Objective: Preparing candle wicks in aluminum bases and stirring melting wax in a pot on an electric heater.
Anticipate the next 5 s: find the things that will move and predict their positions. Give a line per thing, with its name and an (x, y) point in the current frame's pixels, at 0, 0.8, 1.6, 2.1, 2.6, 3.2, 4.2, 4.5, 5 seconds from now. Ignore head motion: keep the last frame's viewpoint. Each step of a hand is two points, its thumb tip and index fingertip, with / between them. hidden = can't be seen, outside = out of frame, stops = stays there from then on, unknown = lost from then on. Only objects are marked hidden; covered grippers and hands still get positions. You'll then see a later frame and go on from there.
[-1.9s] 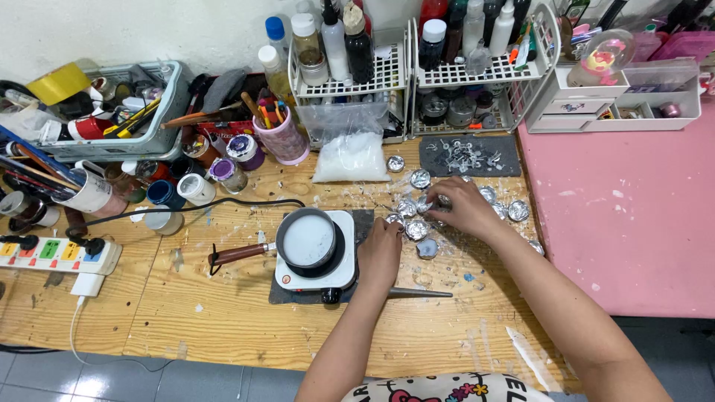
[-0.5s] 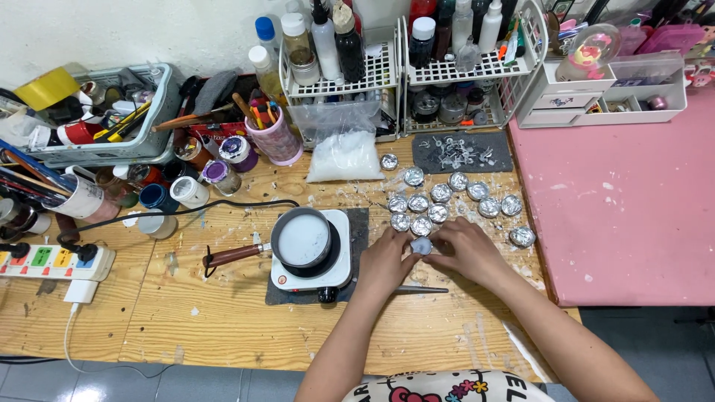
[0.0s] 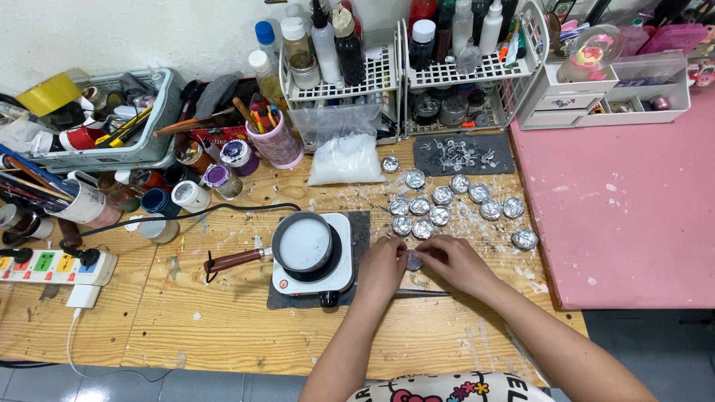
round foil cup: (439, 216) (439, 216) (442, 235) (425, 256) stops
round foil cup: (442, 195) (442, 195) (442, 195) (442, 195) (443, 205) hidden (447, 225) stops
round foil cup: (414, 179) (414, 179) (414, 179) (414, 179) (414, 179) (413, 176) hidden hidden (442, 202)
round foil cup: (390, 164) (390, 164) (390, 164) (390, 164) (390, 164) (390, 164) (390, 164) (388, 167) (444, 221)
left hand: (406, 255)/(401, 249) (399, 253)/(400, 250) (402, 240)/(396, 232) (402, 242)/(403, 231) (401, 241)/(404, 228) (406, 236)/(405, 228) (405, 236)/(403, 229) (405, 236)/(402, 228) (424, 244)/(422, 226)
right hand: (418, 258)/(420, 252) (413, 258)/(415, 254) (445, 249)/(449, 242) (437, 242)/(438, 236) (444, 218)/(447, 214) (423, 188)/(422, 183) (424, 196)/(424, 185) (390, 183)/(388, 163) (449, 239)/(447, 215)

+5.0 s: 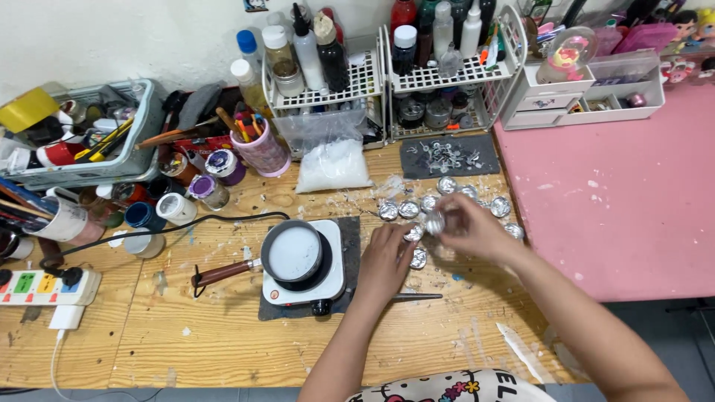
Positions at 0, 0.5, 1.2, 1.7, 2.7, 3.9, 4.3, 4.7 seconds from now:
round foil cup: (433, 222) (444, 256) stops
round foil cup: (479, 208) (479, 208) (477, 208) (467, 227) stops
round foil cup: (446, 185) (446, 185) (454, 183) (452, 192) (453, 184) (456, 196) (457, 202) (455, 203)
round foil cup: (467, 193) (467, 193) (467, 193) (467, 193) (482, 208) (483, 207) (487, 210) (472, 260)
left hand: (414, 246)/(412, 229) (438, 240)/(434, 219) (451, 191)/(448, 175) (452, 188)/(449, 186) (453, 177)/(454, 173) (451, 193)/(454, 184) (453, 201)/(458, 190) (453, 206)/(454, 195)
right hand: (439, 240)/(436, 216) (455, 258)/(458, 235) (469, 221)/(469, 191) (459, 243)/(467, 211) (482, 217)/(482, 205) (486, 197)/(492, 186) (493, 206)/(499, 199) (475, 256)/(484, 248)

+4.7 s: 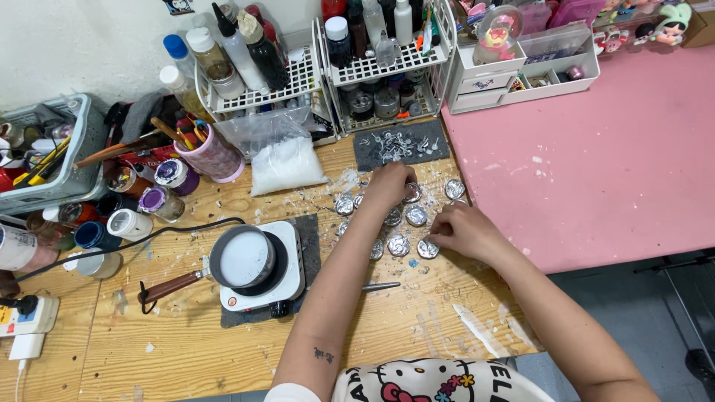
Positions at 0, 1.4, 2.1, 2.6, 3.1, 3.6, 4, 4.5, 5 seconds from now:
left hand: (410, 195)/(410, 184) (411, 180)/(408, 178) (412, 182)/(411, 175) (405, 188)/(404, 176) (405, 187)/(406, 179) (390, 197)/(390, 190) (396, 199)/(397, 192) (404, 193)/(407, 188) (398, 186)/(402, 183)
right hand: (429, 242)/(438, 234) (423, 188)/(426, 187) (426, 184)/(427, 178) (417, 189)/(416, 183) stops

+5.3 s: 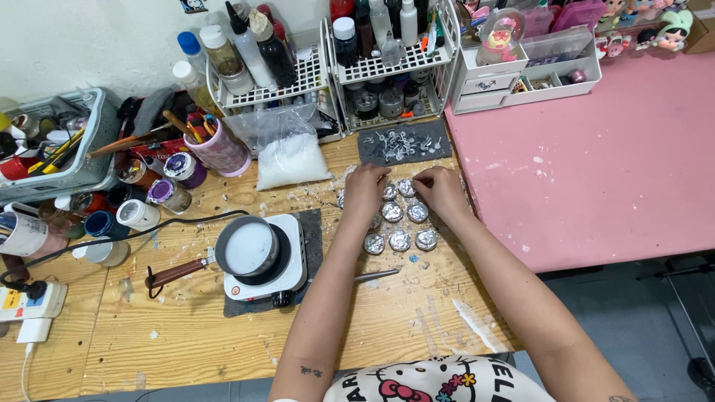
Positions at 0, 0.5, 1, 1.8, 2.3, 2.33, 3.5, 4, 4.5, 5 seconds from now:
round foil cup: hidden hidden (463, 206) hidden hidden hidden hidden (457, 204) (424, 216) (424, 216)
left hand: (386, 177)/(389, 170) (384, 189)/(386, 177) (384, 192)/(386, 185) (392, 194)/(391, 187) (410, 206)/(405, 201) (409, 206)/(405, 200) (427, 245)/(419, 234) (429, 250)/(422, 239) (418, 219)/(414, 216) (417, 222)/(412, 222)
right hand: (415, 184)/(416, 178) (422, 182)/(426, 177) (395, 201)/(397, 188) (425, 201)/(431, 199) (423, 207)/(427, 205) (423, 207)/(426, 201) (425, 206)/(429, 203) (461, 219)/(466, 211) (434, 239)/(429, 227) (431, 220)/(433, 208)

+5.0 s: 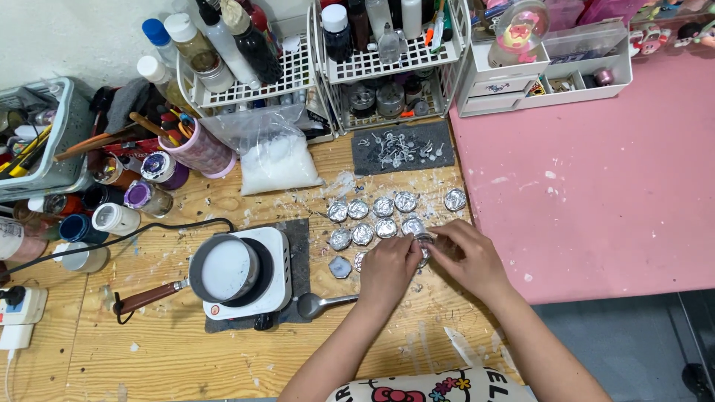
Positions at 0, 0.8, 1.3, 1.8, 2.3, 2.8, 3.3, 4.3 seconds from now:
round foil cup: (423, 240) (444, 253) stops
round foil cup: (455, 200) (455, 200) (452, 211) (409, 236) (411, 234) (407, 234) stops
left hand: (416, 245)/(411, 243) (411, 250)/(412, 238) (414, 251)/(415, 241) (408, 240)/(400, 229) (403, 234)/(400, 232) (403, 237)/(399, 226) stops
right hand: (431, 247)/(434, 232) (447, 246)/(449, 239) (458, 209)/(464, 200) (419, 232)/(418, 221) (421, 230)/(421, 226) (416, 235)/(417, 227) stops

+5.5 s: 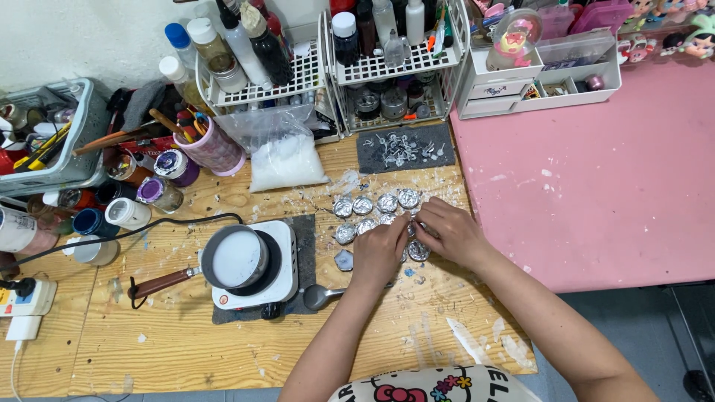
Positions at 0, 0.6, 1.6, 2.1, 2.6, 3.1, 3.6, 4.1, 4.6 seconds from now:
round foil cup: (411, 228) (409, 225) (412, 224) (412, 222) (420, 210) (413, 223) (410, 222) (407, 223) (437, 210)
left hand: (407, 228)/(406, 217) (404, 226)/(408, 210) (406, 225)/(409, 210) (405, 221)/(404, 214) (405, 225)/(405, 212) (408, 229)/(406, 214) (407, 226)/(404, 213) (407, 228)/(406, 219) (386, 227)/(388, 216)
right hand: (416, 228)/(420, 222) (417, 223)/(422, 218) (420, 220)/(423, 219) (419, 222)/(414, 219) (429, 208)/(427, 197) (420, 226)/(413, 210) (416, 219)/(415, 211) (416, 219)/(417, 215) (444, 206)/(446, 199)

